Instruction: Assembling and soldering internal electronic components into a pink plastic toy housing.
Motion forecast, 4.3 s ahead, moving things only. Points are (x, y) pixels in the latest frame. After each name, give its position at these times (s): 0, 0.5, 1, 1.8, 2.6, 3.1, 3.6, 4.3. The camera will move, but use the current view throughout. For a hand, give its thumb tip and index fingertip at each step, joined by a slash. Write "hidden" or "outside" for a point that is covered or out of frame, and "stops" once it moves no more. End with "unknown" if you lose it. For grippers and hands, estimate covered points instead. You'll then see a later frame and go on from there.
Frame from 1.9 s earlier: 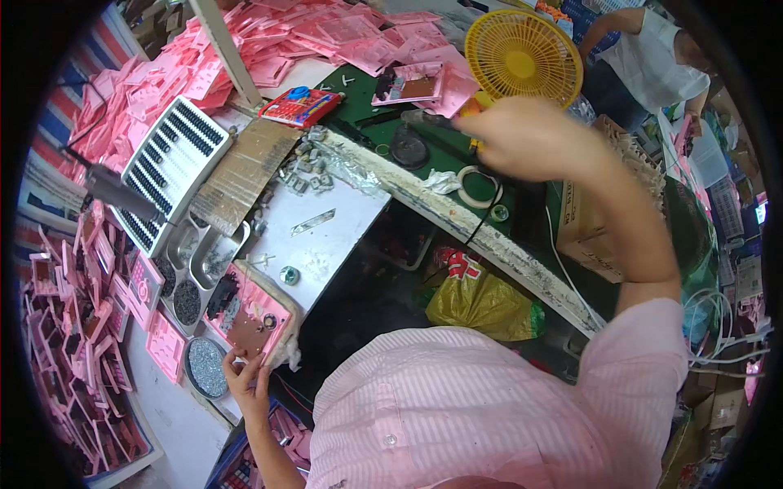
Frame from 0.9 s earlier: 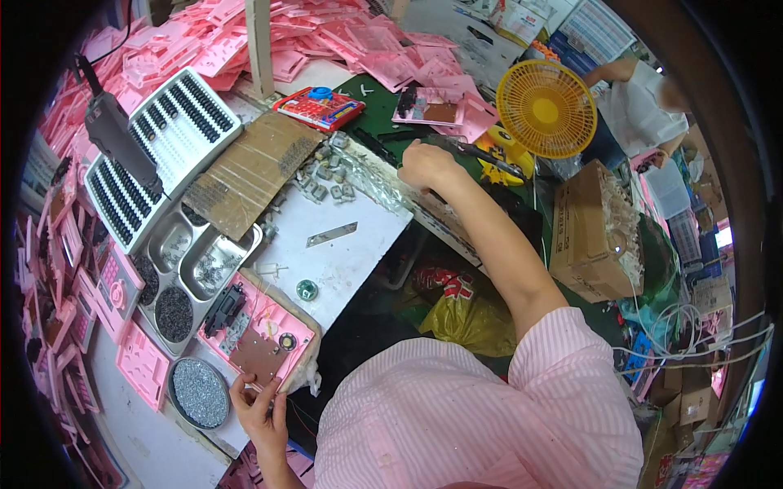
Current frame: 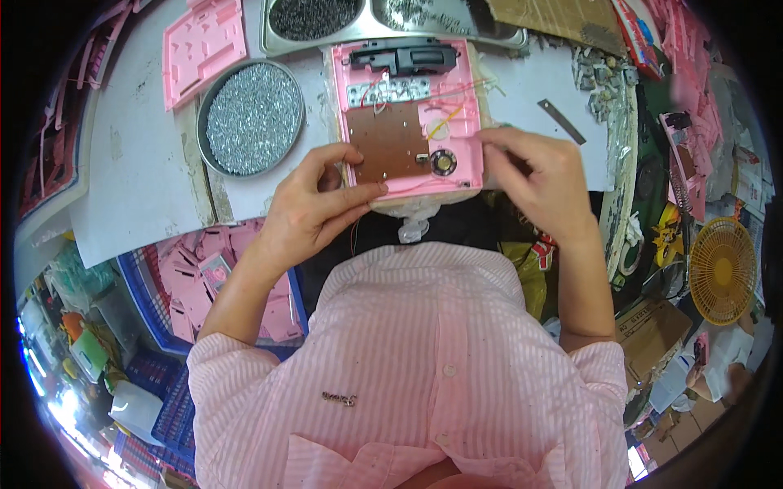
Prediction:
left hand: (359, 206)/(379, 186) (352, 209)/(367, 191) (323, 204)/(333, 189) (322, 186)/(331, 163) (328, 186)/(328, 161) (337, 188)/(342, 163) (352, 195)/(356, 163) (355, 214)/(369, 189)
right hand: (490, 153)/(483, 139) (579, 156)/(578, 144) (560, 121)/(564, 109) (548, 164)/(548, 154) (539, 190)/(543, 180) (665, 347)/(670, 355) (597, 249)/(612, 236) (555, 173)/(556, 161)

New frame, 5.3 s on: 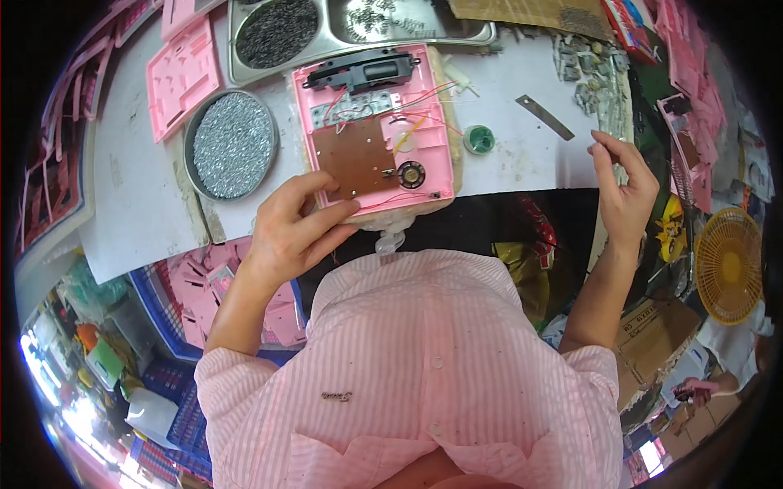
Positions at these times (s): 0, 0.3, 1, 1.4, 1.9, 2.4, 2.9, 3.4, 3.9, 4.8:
white plastic plunger piece: (459, 76) (459, 76) (474, 80) (507, 158) (570, 169) (571, 134) (546, 133) (538, 133) (473, 180) (520, 183)
small metal coil spring: hidden hidden hidden hidden hidden hidden hidden hidden (418, 181) (488, 183)
left hand: (349, 229)/(352, 204) (348, 233)/(352, 200) (335, 233)/(335, 205) (462, 191)/(455, 168) outside outside (404, 3)/outside (414, 26)/(412, 20) (407, 182)/(424, 178) (412, 138)/(403, 127)
right hand: (600, 149)/(601, 134) (590, 118)/(589, 105) (469, 86)/(477, 72) (471, 190)/(484, 150) (563, 185)/(571, 153) (568, 153)/(573, 125) (543, 155)/(555, 125) (536, 153)/(549, 125) (479, 196)/(490, 168) (523, 198)/(520, 167)

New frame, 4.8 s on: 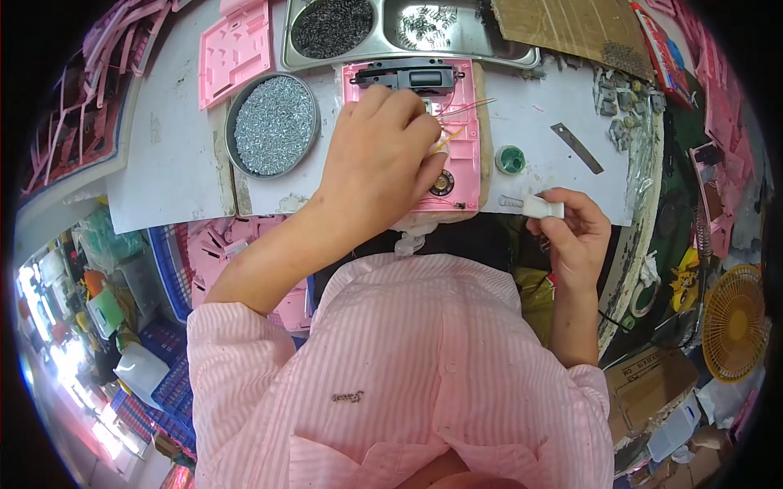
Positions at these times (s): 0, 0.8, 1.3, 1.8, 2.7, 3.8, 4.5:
white plastic plunger piece: (540, 207) (462, 151) (453, 148) (442, 144) hidden (453, 149) (453, 149)
small gray switch component: hidden hidden hidden hidden (568, 148) (542, 168) (534, 154)
small metal coil spring: (509, 202) (434, 149) (426, 146) hidden hidden (424, 150) (424, 150)
left hand: (442, 148)/(435, 137) (413, 187)/(415, 176) (418, 187)/(418, 173) (421, 198)/(433, 182) (556, 172)/(563, 122) (596, 18)/(591, 8) (428, 208)/(439, 189)
right hand: (541, 222)/(543, 192) (479, 169)/(482, 143) (480, 162)/(472, 138) (461, 166)/(457, 144) (578, 149)/(561, 130) (543, 188)/(544, 154) (533, 174)/(536, 136)

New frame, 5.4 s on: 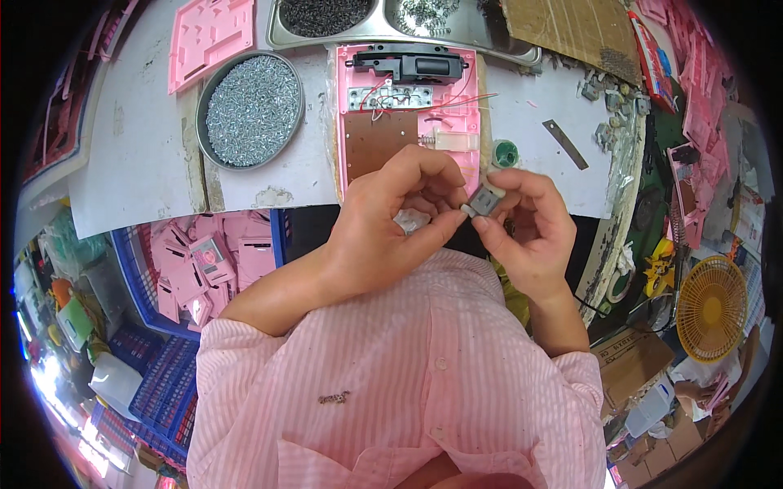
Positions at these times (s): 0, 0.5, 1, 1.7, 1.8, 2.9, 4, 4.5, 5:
small gray switch component: (483, 199) (481, 214) (472, 207) (520, 181) (517, 173) (461, 106) stops
left hand: (453, 218)/(454, 180) (440, 214)/(446, 196) (443, 201)/(442, 186) (447, 107)/(443, 99) (433, 107)/(430, 101) unknown
right hand: (471, 224)/(489, 172) (468, 222)/(484, 198) (462, 223)/(470, 196) (517, 200)/(526, 167) (517, 193)/(522, 162) (467, 120)/(469, 97) (468, 121)/(469, 96) (421, 112)/(425, 93) (448, 117)/(454, 103)

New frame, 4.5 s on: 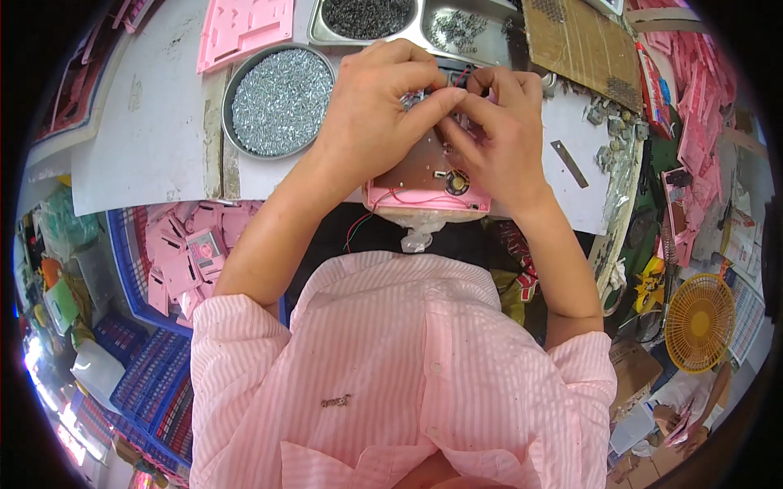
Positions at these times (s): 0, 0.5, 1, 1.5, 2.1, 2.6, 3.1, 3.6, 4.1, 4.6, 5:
black soldering iron: (668, 269) (668, 269) (665, 280) (662, 289) (573, 204) (551, 185) (551, 188) (543, 189) (554, 193) (571, 194) (574, 192)
left hand: (448, 97)/(438, 84) (427, 132)/(428, 119) (450, 138)/(452, 130) (474, 139)/(473, 132) (464, 126)/(468, 115) stops
right hand: (445, 122)/(450, 104) (469, 129)/(476, 116) (477, 167)/(488, 154) (665, 283)/(662, 285) (554, 212)/(577, 204) (529, 197)/(553, 188) (525, 204)/(553, 191) (517, 202)/(545, 194) (528, 205)/(558, 196) (541, 209)/(574, 201) (542, 208)/(574, 201)

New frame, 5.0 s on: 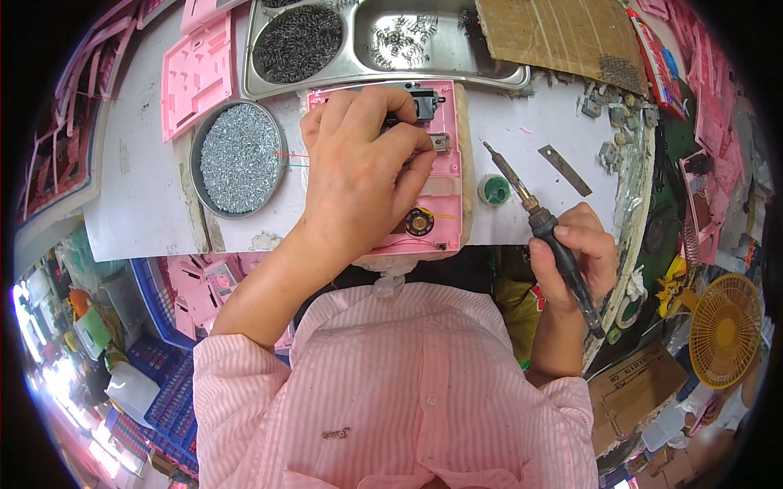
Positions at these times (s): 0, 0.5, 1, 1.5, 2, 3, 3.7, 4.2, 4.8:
black soldering iron: (548, 230) (538, 229) (522, 216) (520, 213) (540, 215) (562, 210) (445, 110) (437, 112) (441, 103)
left hand: (420, 159)/(421, 147) (425, 156)/(419, 149) (428, 149)/(422, 141) (427, 150)/(421, 142) (424, 148)/(423, 141) (323, 174)/(321, 164) (392, 142)/(383, 136) (393, 149)/(383, 139) (391, 150)/(388, 142)
right hand: (526, 238)/(562, 229) (517, 236)/(551, 225) (502, 224)/(533, 212) (500, 221)/(527, 210) (520, 223)/(552, 209) (543, 220)/(575, 209) (409, 146)/(422, 72) (401, 142)/(406, 74) (401, 140)/(415, 68)

